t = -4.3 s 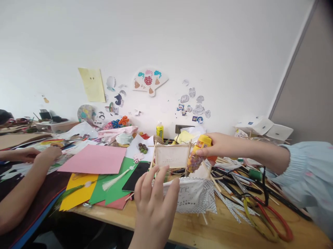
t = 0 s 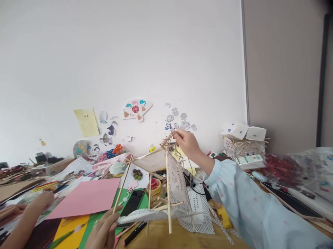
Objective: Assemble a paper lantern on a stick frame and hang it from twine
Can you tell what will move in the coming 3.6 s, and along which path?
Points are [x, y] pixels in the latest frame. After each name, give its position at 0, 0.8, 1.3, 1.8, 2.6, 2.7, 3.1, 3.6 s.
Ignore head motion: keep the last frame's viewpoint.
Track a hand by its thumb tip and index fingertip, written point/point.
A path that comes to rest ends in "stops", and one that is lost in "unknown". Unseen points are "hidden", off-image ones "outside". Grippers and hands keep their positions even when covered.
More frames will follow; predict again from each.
stick lantern frame with paper sides: [155, 190] [151, 179] [137, 165] [154, 175] [146, 175] [146, 175] [153, 160] [147, 157]
piece of twine: [169, 142] [204, 132] [228, 147] hidden hidden hidden hidden hidden
left hand: [113, 222]/[120, 216] [110, 213]/[116, 207] [114, 188]/[117, 201] [128, 189]/[129, 204] [122, 189]/[123, 204] [121, 189]/[123, 202] [137, 188]/[140, 191] [131, 184]/[140, 190]
right hand: [173, 135]/[174, 141] [215, 113]/[211, 116] [222, 143]/[224, 143] [175, 151]/[177, 153] [198, 137]/[197, 137] [200, 138]/[199, 138] [180, 149]/[177, 142] [178, 145]/[178, 148]

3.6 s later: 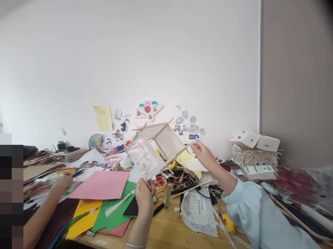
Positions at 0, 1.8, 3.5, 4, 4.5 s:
stick lantern frame with paper sides: [159, 154] [175, 172] [173, 206] [180, 203] [180, 197]
left hand: [143, 176]/[150, 182] [151, 223]/[137, 200] [150, 179]/[154, 174] [160, 186]/[157, 175] [169, 225]/[161, 208]
right hand: [188, 145]/[187, 148] [205, 153]/[201, 160] [170, 183]/[172, 178] [161, 208]/[160, 201] outside/[183, 245]

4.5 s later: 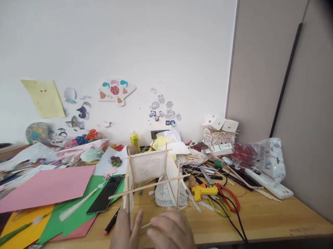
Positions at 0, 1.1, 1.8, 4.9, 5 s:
stick lantern frame with paper sides: [151, 185] [158, 187] [152, 188] [152, 183] [152, 183]
paper panel with sailboat drawing: [169, 194] [169, 194] [169, 194] hidden outside
right hand: [160, 248]/[149, 236] [185, 211]/[182, 204] [185, 213]/[182, 206] unknown

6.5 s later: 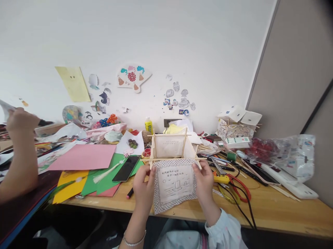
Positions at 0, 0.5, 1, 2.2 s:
left hand: [154, 168]/[154, 173] [152, 165]/[151, 172] [153, 161]/[147, 157] [152, 162]/[150, 157]
right hand: [193, 164]/[194, 167] [193, 163]/[196, 165] [195, 160]/[204, 157] [192, 160]/[194, 158]

